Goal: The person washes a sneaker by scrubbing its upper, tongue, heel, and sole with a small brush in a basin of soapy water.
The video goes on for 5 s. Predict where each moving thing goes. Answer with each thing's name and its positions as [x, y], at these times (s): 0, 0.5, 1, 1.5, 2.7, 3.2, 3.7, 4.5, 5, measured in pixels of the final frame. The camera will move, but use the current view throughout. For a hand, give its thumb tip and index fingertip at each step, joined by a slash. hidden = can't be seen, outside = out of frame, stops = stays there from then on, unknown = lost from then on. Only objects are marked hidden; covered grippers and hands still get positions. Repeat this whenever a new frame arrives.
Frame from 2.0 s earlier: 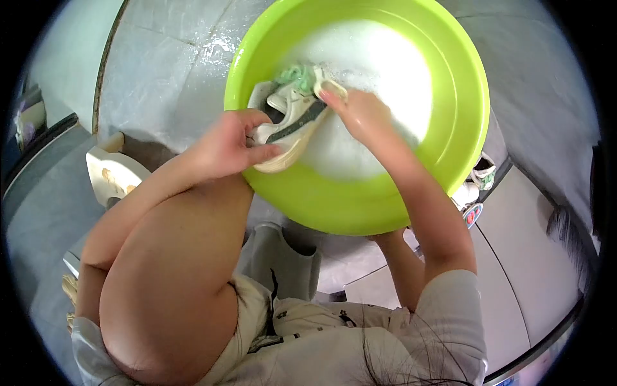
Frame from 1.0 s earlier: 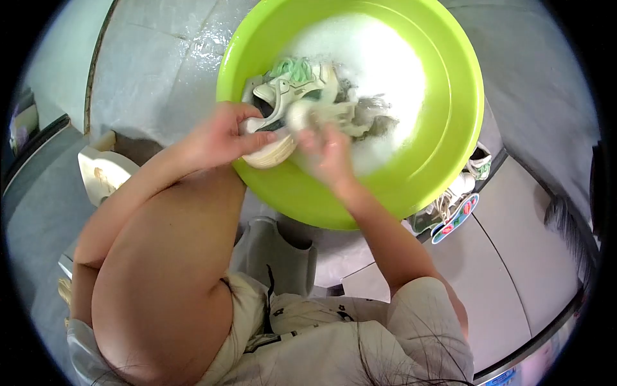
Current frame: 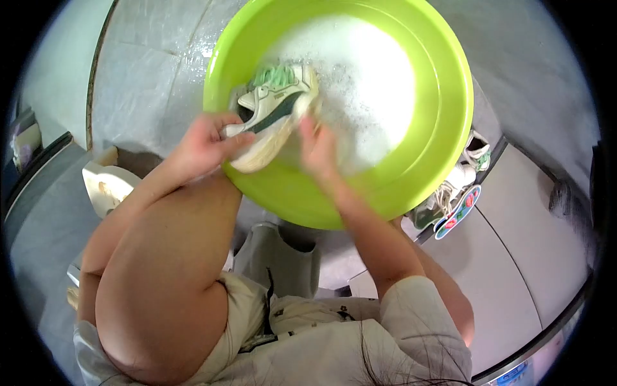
white sneaker with green stripe and laces: [273, 114] [271, 113] [279, 136] [321, 80] [299, 43] [267, 50] [246, 49] [253, 56] [276, 112]
small white scrubbing brush: [306, 110] [359, 88] [317, 108] [314, 110] [309, 101] [376, 105] [285, 79] [306, 89] [343, 89]
left hand: [249, 139]/[247, 140] [250, 137]/[248, 137] [252, 84]/[283, 119] [277, 50]/[338, 90] [248, 38]/[295, 41] [224, 40]/[249, 38] [216, 46]/[246, 39] [211, 49]/[237, 40] [265, 71]/[275, 96]
right hand: [297, 121]/[309, 112] [351, 78]/[359, 100] [303, 120]/[325, 132] [304, 135]/[357, 120] [286, 121]/[329, 130] [368, 98]/[364, 101] [264, 101]/[290, 76] [290, 99]/[306, 88] [343, 89]/[341, 112]

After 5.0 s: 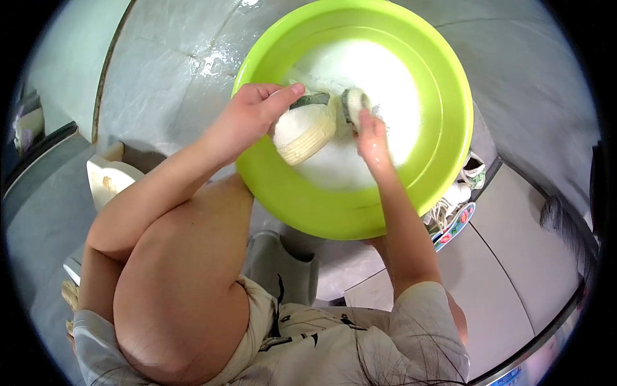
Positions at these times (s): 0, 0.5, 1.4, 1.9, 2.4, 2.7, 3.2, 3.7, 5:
white sneaker with green stripe and laces: [305, 125] [279, 147] [282, 82] [269, 96] [266, 76] [273, 77] [287, 85] [313, 95] [287, 101]
small white scrubbing brush: [357, 108] [301, 135] [325, 96] [289, 69] [299, 62] [314, 69] [374, 109] [291, 95] [279, 129]
left hand: [299, 88]/[303, 111] [288, 87]/[289, 110] [264, 47]/[291, 52] [268, 49]/[292, 56] [253, 45]/[280, 49] [248, 57]/[273, 58] [261, 53]/[267, 68] [260, 69]/[267, 77] [245, 82]/[245, 93]
right hand: [357, 109]/[353, 130] [297, 155]/[306, 142] [303, 108]/[319, 95] [277, 101]/[302, 89] [285, 89]/[300, 78] [309, 86]/[297, 105] [364, 105]/[365, 114] [283, 112]/[289, 118] [266, 141]/[283, 144]

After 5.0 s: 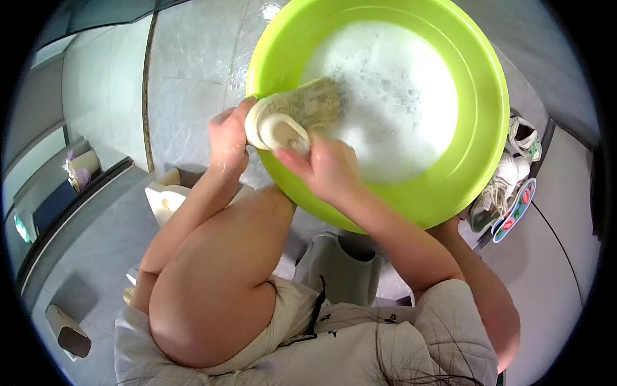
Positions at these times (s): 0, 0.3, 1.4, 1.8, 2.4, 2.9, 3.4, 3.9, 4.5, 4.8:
white sneaker with green stripe and laces: [297, 106] [290, 109] [289, 110] [290, 112] [293, 101] [290, 112] [275, 119] [272, 118] [275, 120] [293, 115]
small white scrubbing brush: [285, 135] [278, 154] [312, 139] [376, 83] [272, 137] [322, 121] [291, 98] [293, 85] [298, 77] [362, 63]
left hand: [250, 99]/[257, 108] [248, 98]/[256, 106] [249, 96]/[256, 105] [249, 98]/[258, 108] [262, 103]/[251, 105] [261, 105]/[253, 102] [258, 106]/[249, 98] [281, 141]/[258, 104] [280, 147]/[255, 105] [281, 149]/[257, 106]
right hand: [269, 150]/[298, 148] [260, 172]/[292, 151] [301, 163]/[318, 128] [363, 92]/[379, 104] [272, 141]/[283, 112] [301, 132]/[315, 116] [275, 100]/[299, 88] [275, 84]/[303, 81] [290, 74]/[313, 72] [351, 60]/[369, 60]

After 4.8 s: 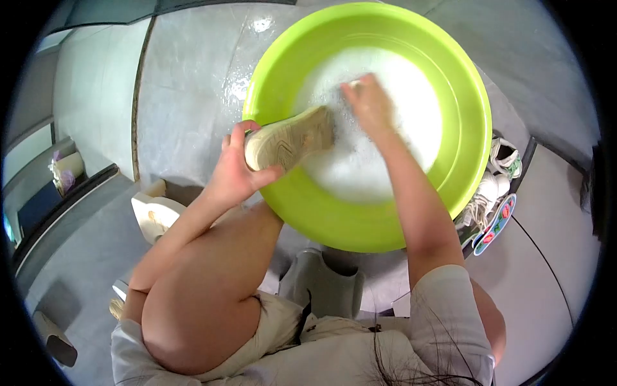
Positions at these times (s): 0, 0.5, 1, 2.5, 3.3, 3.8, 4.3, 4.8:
white sneaker with green stripe and laces: [289, 138] [277, 145] [275, 144] [287, 140] [266, 148] [272, 160] [274, 152] [276, 146]
small white scrubbing brush: [355, 88] [303, 119] [302, 112] [323, 157] [292, 166] [297, 157] [302, 145] [308, 156]
left hand: [277, 171]/[255, 127] [272, 170]/[255, 130] [274, 168]/[255, 125] [274, 167]/[254, 126] [275, 177]/[253, 126] [281, 185]/[262, 134] [278, 181]/[259, 125] [282, 168]/[271, 132]
right hand: [345, 85]/[362, 85] [286, 116]/[291, 104] [273, 109]/[291, 104] [315, 113]/[325, 115] [263, 132]/[280, 126] [262, 132]/[281, 123] [271, 120]/[291, 111] [287, 140]/[307, 122]

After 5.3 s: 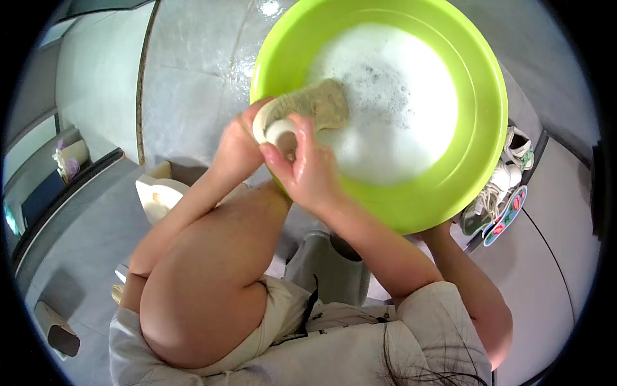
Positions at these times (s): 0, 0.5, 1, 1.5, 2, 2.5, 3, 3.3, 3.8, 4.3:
white sneaker with green stripe and laces: [307, 108] [303, 116] [287, 122] [297, 115] [272, 129] [300, 116] [305, 115] [321, 100] [342, 108] [340, 102]
small white scrubbing brush: [285, 141] [350, 137] [315, 109] [339, 90] [284, 96] [332, 79] [361, 127] [385, 123] [390, 81] [392, 78]
left hand: [291, 140]/[277, 104] [293, 143]/[281, 100] [290, 152]/[278, 105] [289, 149]/[274, 107] [289, 152]/[275, 108] [290, 147]/[276, 106] [278, 143]/[274, 107] [270, 151]/[273, 90] [341, 115]/[336, 69] [343, 105]/[335, 86]
right hand: [269, 143]/[290, 119] [347, 108]/[360, 106] [320, 105]/[330, 87] [328, 81]/[335, 81] [275, 102]/[288, 88] [333, 67]/[334, 73] [376, 102]/[367, 111] [384, 96]/[380, 96] [361, 79]/[372, 70] [382, 76]/[385, 71]

